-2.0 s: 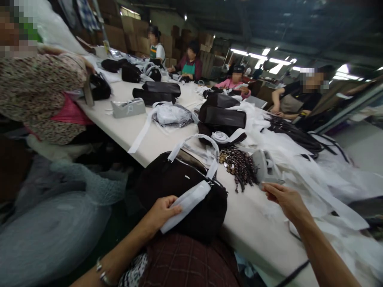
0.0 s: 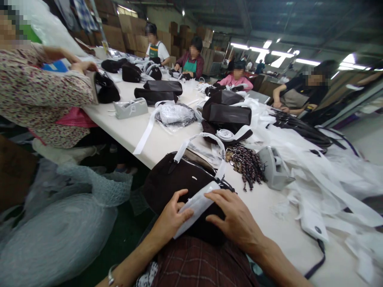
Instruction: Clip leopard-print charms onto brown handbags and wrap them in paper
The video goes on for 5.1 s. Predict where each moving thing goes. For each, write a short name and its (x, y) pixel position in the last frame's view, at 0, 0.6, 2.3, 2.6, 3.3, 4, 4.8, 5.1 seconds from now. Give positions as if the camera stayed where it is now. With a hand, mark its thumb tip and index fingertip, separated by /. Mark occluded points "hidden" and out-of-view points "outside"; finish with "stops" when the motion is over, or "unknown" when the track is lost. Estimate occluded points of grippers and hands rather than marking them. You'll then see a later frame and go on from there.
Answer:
dark brown handbag with white-wrapped handles: (189, 191) (188, 187) (192, 182) (193, 181) (190, 188) (188, 188) (194, 164) (192, 165)
charm in white paper wrapping: (196, 207) (204, 202) (212, 178) (218, 175) (218, 175) (218, 175) (206, 159) (206, 165)
left hand: (195, 210)/(187, 192) (189, 213)/(189, 190) (189, 196)/(191, 197) (203, 203)/(201, 205) (205, 130)/(206, 128) (202, 129)/(200, 128) (177, 156)/(181, 148) (174, 159)/(180, 148)
right hand: (209, 213)/(203, 199) (194, 210)/(194, 208) (219, 142)/(217, 142) (220, 134)/(220, 133) (216, 132)/(216, 133) (216, 135)/(219, 136) (211, 171)/(202, 158) (209, 180)/(200, 172)

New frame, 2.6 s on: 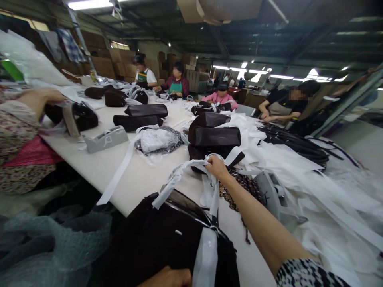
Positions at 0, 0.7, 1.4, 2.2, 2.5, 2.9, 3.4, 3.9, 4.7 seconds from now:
dark brown handbag with white-wrapped handles: (174, 247) (170, 264) (165, 260) (176, 227) (178, 216) (179, 212) (176, 211) (174, 213) (174, 212)
charm in white paper wrapping: (206, 259) (206, 259) (206, 259) (188, 215) (190, 221) (188, 221) (192, 231) (198, 232) (197, 236)
left hand: outside (190, 161)/(191, 157) (186, 161)/(184, 158) (155, 202)/(161, 188) (152, 205)/(160, 188) (177, 211)/(175, 214) (198, 230)/(189, 224) (210, 244)/(203, 237) (203, 258)/(198, 247)
right hand: (208, 163)/(209, 161) (203, 164)/(204, 163) (204, 166)/(208, 165) (194, 242)/(182, 214) (193, 258)/(181, 238) (211, 213)/(211, 219) (198, 198)/(198, 207) (200, 195)/(197, 204) (213, 216)/(215, 217)

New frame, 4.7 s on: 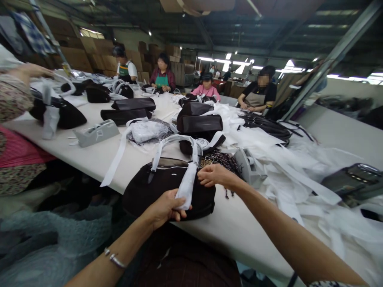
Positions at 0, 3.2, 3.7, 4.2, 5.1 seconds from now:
dark brown handbag with white-wrapped handles: (169, 189) (151, 104) stops
dark brown handbag with white-wrapped handles: (194, 109) (187, 109) (190, 106) (183, 44) (178, 188)
coiled white-wrapped strap: hidden hidden hidden (179, 88) (152, 150)
right hand: (197, 176)/(199, 178) (193, 105)/(194, 97) (197, 102)/(199, 103) (190, 29)/(197, 33) (182, 155)/(184, 158)

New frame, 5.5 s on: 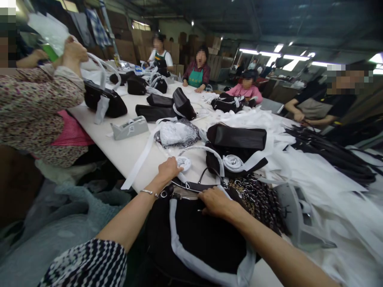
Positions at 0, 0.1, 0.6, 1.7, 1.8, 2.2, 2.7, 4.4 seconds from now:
dark brown handbag with white-wrapped handles: (200, 235) (199, 236) (203, 236) (208, 246) (205, 245) (216, 236) (201, 221) (214, 251)
left hand: (183, 167)/(175, 162) (182, 164)/(174, 160) (182, 158)/(181, 150) (201, 202)/(197, 205) (195, 193)/(196, 196) (192, 253)/(195, 246) (187, 159)/(186, 164) (221, 154)/(213, 162)
right hand: (203, 211)/(200, 199) (202, 214)/(200, 199) (204, 201)/(201, 202) (207, 202)/(206, 198) (207, 204)/(208, 200) (206, 207)/(202, 205) (226, 162)/(224, 166) (232, 155)/(228, 155)

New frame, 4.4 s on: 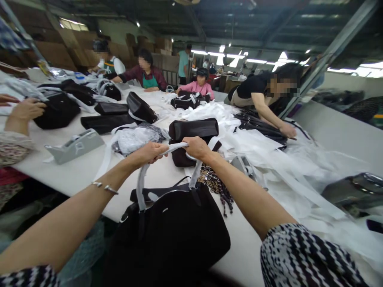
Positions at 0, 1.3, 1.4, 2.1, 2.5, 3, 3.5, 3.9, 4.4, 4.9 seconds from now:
dark brown handbag with white-wrapped handles: (172, 231) (171, 215) (173, 215) (175, 216) (172, 231) stops
leopard-print charm with metal ring: hidden hidden hidden (220, 168) (218, 174) (215, 199) (210, 202) (215, 197) (218, 198) (213, 199)
left hand: (169, 147)/(166, 156) (172, 186)/(164, 191) (172, 187)/(164, 192) (171, 178)/(172, 174) (210, 174)/(214, 163) (207, 191)/(209, 188) (196, 191)/(201, 188) (197, 195)/(201, 192) (204, 199)/(207, 197) (194, 184)/(198, 175)
right hand: (184, 146)/(182, 147) (199, 204)/(196, 196) (205, 197)/(201, 194) (218, 166)/(218, 167) (225, 166)/(221, 166) (210, 189)/(212, 190) (204, 197)/(207, 195) (210, 188)/(213, 187) (214, 188)/(216, 187) (211, 194)/(212, 193)

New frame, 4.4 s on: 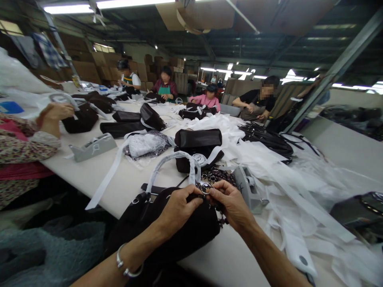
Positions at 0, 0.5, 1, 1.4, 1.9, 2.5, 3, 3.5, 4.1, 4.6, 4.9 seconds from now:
leopard-print charm with metal ring: (214, 199) (209, 200) (206, 198) (206, 202) (204, 206) (194, 204) (199, 209) (203, 201) (208, 207) (205, 197) (205, 194)
left hand: (201, 199)/(204, 198) (194, 185)/(198, 178) (200, 190)/(198, 195) (201, 201)/(200, 187) (201, 197)/(202, 187) (196, 194)/(195, 188) (196, 195)/(196, 187) (193, 195)/(196, 197) (194, 194)/(192, 198) (197, 187)/(189, 189) (197, 177)/(194, 181)
right hand: (210, 189)/(213, 190) (207, 195)/(209, 195) (205, 195)/(207, 197) (205, 197)/(209, 198) (201, 197)/(199, 180) (194, 210)/(191, 183) (191, 199)/(197, 206) (196, 189)/(198, 197) (202, 192)/(202, 195) (196, 186)/(202, 189) (196, 184)/(201, 184)

